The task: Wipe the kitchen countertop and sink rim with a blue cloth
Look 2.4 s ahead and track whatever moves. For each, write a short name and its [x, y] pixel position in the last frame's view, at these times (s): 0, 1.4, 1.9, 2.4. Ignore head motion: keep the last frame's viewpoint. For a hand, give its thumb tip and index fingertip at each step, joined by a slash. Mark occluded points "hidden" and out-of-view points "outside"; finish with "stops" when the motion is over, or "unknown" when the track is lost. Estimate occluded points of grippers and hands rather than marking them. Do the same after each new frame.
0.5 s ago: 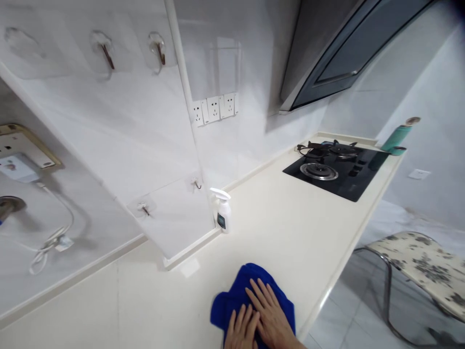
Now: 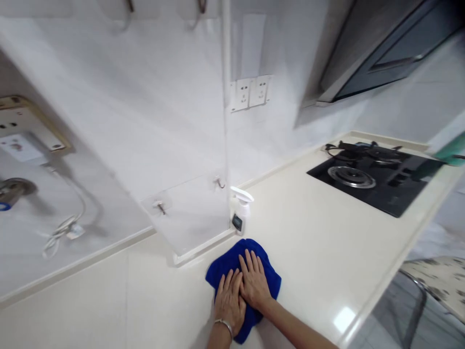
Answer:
blue cleaning cloth: [243, 281] [274, 327] [310, 253] [280, 282]
left hand: [236, 298]/[239, 274] outside/[275, 335] unknown
right hand: [236, 277]/[238, 256] [280, 327]/[266, 298] [307, 248]/[307, 236] [270, 282]/[269, 262]

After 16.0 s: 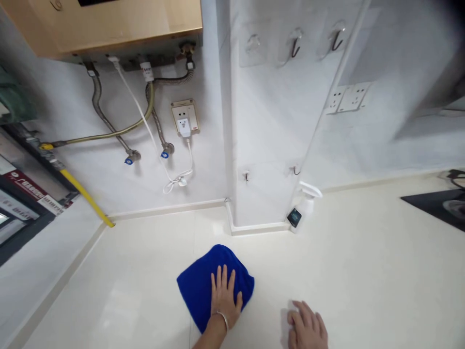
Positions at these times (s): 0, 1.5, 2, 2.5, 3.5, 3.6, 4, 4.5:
blue cleaning cloth: [215, 285] outside [82, 313] [122, 261] [221, 303] [220, 304] [220, 285] [213, 276]
left hand: [240, 293]/[234, 270] outside unknown

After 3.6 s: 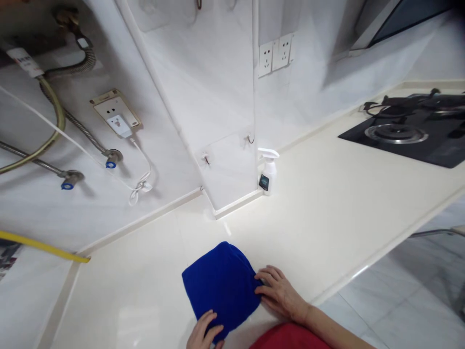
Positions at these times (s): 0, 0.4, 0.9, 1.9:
blue cleaning cloth: [222, 288] [214, 275] [200, 272] [199, 278]
left hand: [214, 337]/[222, 328] [189, 298]/[193, 289] [154, 275]/[160, 266] [167, 300]/[174, 290]
right hand: [267, 295]/[256, 293] [248, 262]/[242, 260] [231, 239]/[227, 236] [257, 288]/[248, 282]

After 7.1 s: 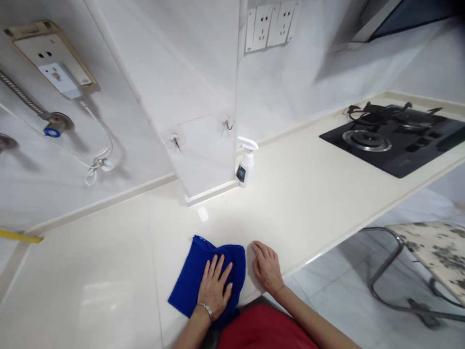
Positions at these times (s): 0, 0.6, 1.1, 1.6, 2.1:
blue cleaning cloth: [208, 279] [229, 271] [237, 261] [177, 274] [113, 309]
left hand: [228, 283]/[232, 263] [251, 277]/[252, 255] [256, 264]/[257, 245] [188, 261]/[183, 247] [124, 287]/[112, 285]
right hand: [257, 260]/[250, 246] [290, 257]/[282, 249] [278, 261]/[269, 257] [273, 261]/[266, 252] [273, 262]/[266, 252]

